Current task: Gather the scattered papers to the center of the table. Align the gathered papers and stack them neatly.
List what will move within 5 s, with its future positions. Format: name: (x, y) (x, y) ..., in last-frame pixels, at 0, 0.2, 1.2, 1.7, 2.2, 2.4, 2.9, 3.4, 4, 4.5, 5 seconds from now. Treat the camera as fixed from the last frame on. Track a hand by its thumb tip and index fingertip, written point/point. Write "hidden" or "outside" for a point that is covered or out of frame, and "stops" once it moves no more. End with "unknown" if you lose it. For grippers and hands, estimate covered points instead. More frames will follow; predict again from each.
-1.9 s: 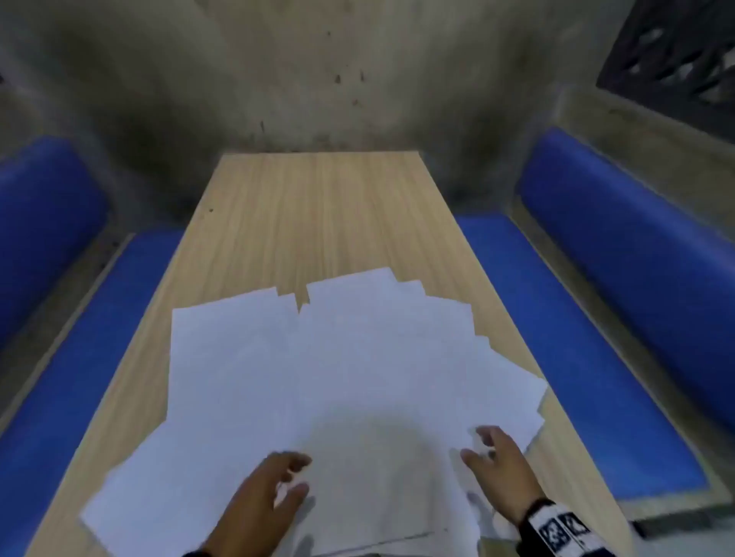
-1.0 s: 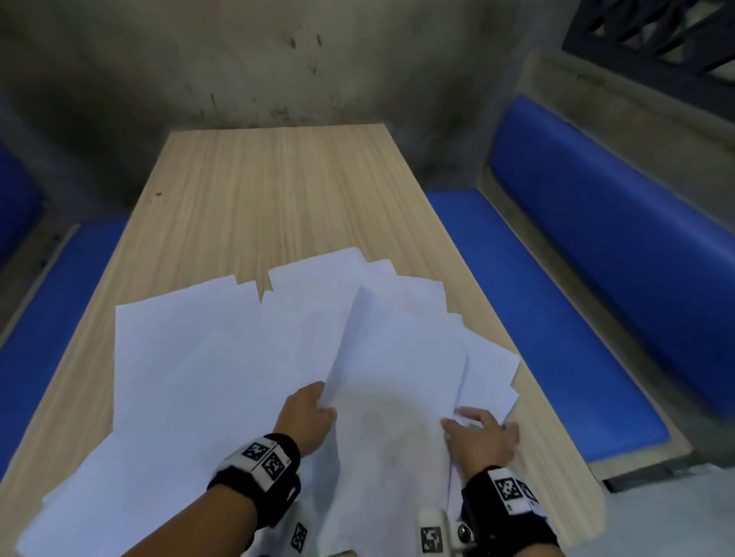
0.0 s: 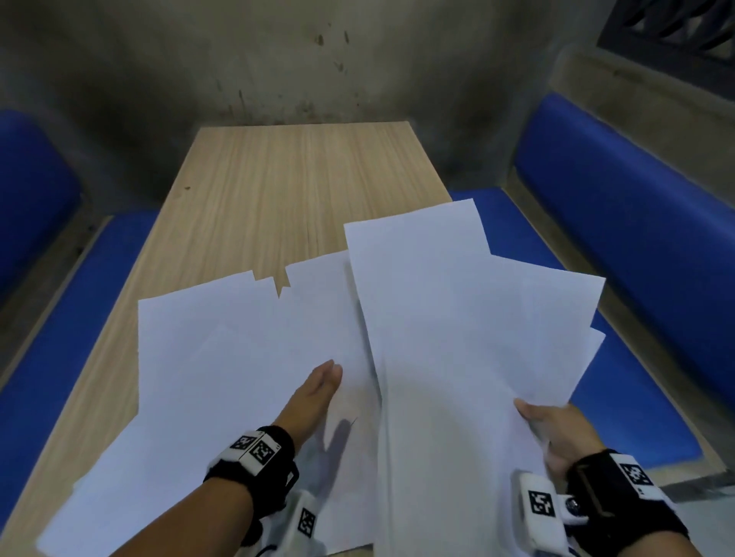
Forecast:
stack of white paper sheets: (454, 379) (444, 372) (466, 303) (380, 361) (363, 364) (346, 371) (329, 388) (331, 388) (325, 384) (349, 393) (327, 377)
left hand: (340, 365)/(334, 358) (341, 338)/(371, 344) (373, 430)/(374, 403) (335, 353)/(335, 334) (329, 371)/(332, 350) (309, 351)/(314, 340) (181, 430)/(131, 384) (161, 395)/(141, 399) (139, 364)/(136, 352) (54, 290)/(49, 274) (261, 388)/(257, 367)
right hand: (511, 400)/(509, 391) (491, 407)/(484, 388) (509, 321)/(496, 317) (444, 354)/(441, 325) (406, 347)/(409, 324) (414, 373)/(405, 360) (427, 411)/(424, 402) (424, 414)/(418, 408) (427, 414)/(419, 408) (433, 417)/(424, 408) (415, 389)/(406, 380)

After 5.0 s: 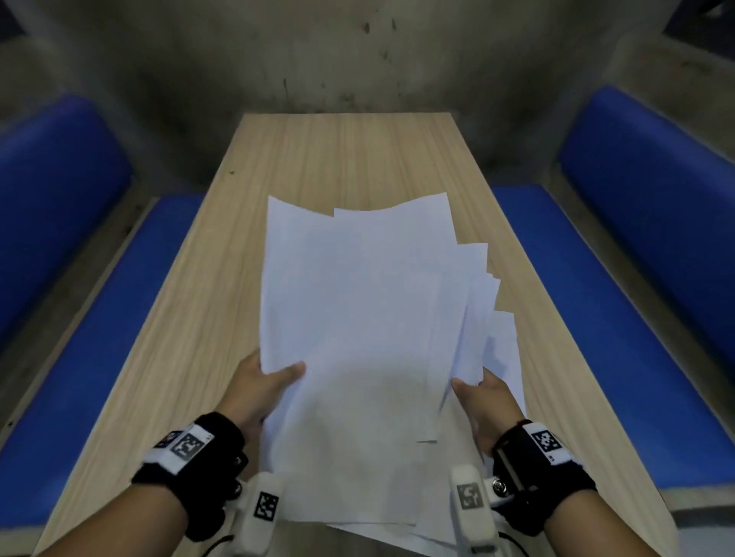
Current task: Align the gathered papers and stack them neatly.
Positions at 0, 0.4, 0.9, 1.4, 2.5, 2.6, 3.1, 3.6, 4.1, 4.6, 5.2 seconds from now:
stack of white paper sheets: (367, 362) (367, 364) (364, 379) (361, 358) (361, 358) (358, 357) (371, 244) (370, 120) (382, 217) (381, 231) (375, 272)
left hand: (304, 367)/(299, 346) (331, 376)/(326, 356) (242, 381)/(249, 388) (250, 363)/(251, 369) (322, 343)/(303, 339) (317, 342)/(295, 335) (311, 273)/(310, 234) (297, 237)/(277, 193) (320, 300)/(311, 273) (318, 296)/(320, 273) (333, 265)/(322, 235)
right hand: (451, 381)/(442, 371) (434, 376)/(417, 373) (468, 369)/(515, 361) (439, 354)/(480, 339) (399, 367)/(403, 348) (403, 369)/(400, 344) (435, 286)/(430, 249) (451, 241)/(450, 203) (442, 290)/(448, 265) (455, 291)/(461, 259) (446, 292)/(452, 246)

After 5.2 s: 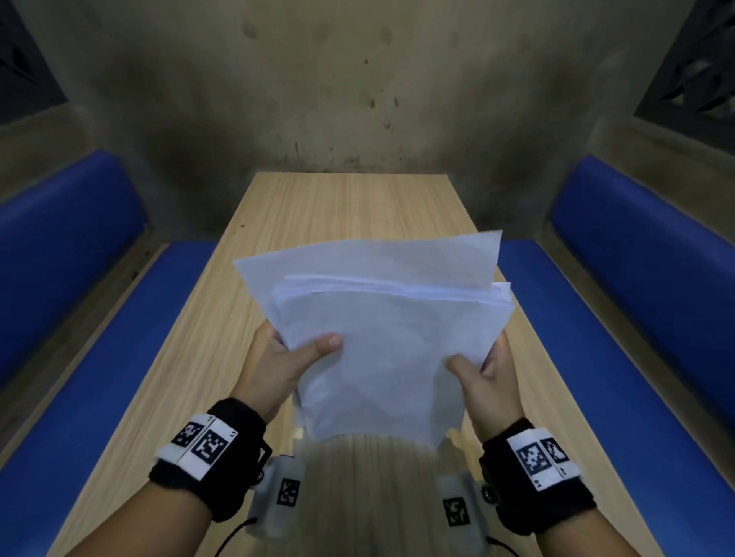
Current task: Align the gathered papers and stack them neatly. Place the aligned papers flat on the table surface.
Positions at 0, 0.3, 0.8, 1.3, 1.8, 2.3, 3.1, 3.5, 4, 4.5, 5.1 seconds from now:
stack of white paper sheets: (381, 339) (391, 337) (390, 346) (369, 350) (378, 387) (366, 391) (363, 372) (363, 372) (363, 371) (365, 382) (389, 319)
left hand: (343, 334)/(332, 302) (369, 283)/(291, 176) (369, 283)/(376, 294) (276, 360)/(269, 332) (288, 405)/(282, 396) (264, 372)/(272, 353) (268, 374)/(223, 323) (260, 363)/(261, 329) (257, 361)/(263, 323) (329, 354)/(341, 341) (323, 315)/(339, 290)
right hand: (449, 358)/(454, 314) (449, 353)/(447, 330) (446, 361)/(470, 332) (472, 362)/(478, 344) (460, 385)/(457, 376) (463, 386)/(462, 363) (453, 377)/(488, 335) (459, 368)/(465, 326) (453, 369)/(468, 320) (454, 362)/(450, 353) (451, 323)/(452, 300)

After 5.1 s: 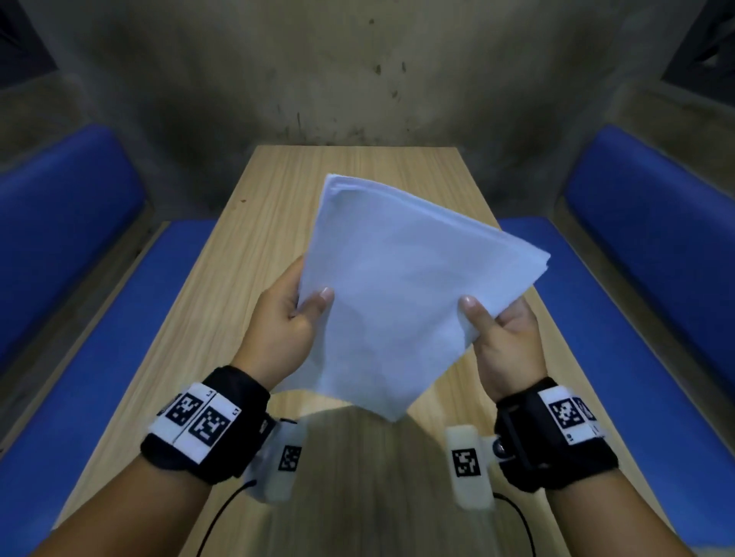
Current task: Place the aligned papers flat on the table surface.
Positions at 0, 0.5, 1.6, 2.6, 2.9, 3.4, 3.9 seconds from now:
stack of white paper sheets: (396, 293) (376, 321) (376, 313) (370, 326) (377, 318) (436, 375) (439, 380)
left hand: (326, 288)/(343, 261) (316, 323)/(308, 289) (282, 297)/(295, 280) (308, 348)/(302, 322) (316, 334)/(308, 316) (387, 364)/(375, 359) (398, 364)/(395, 330)
right hand: (463, 297)/(465, 273) (437, 299)/(448, 278) (461, 303)/(455, 291) (424, 366)/(433, 320) (434, 356)/(440, 320) (494, 369)/(497, 356) (502, 382)/(482, 345)

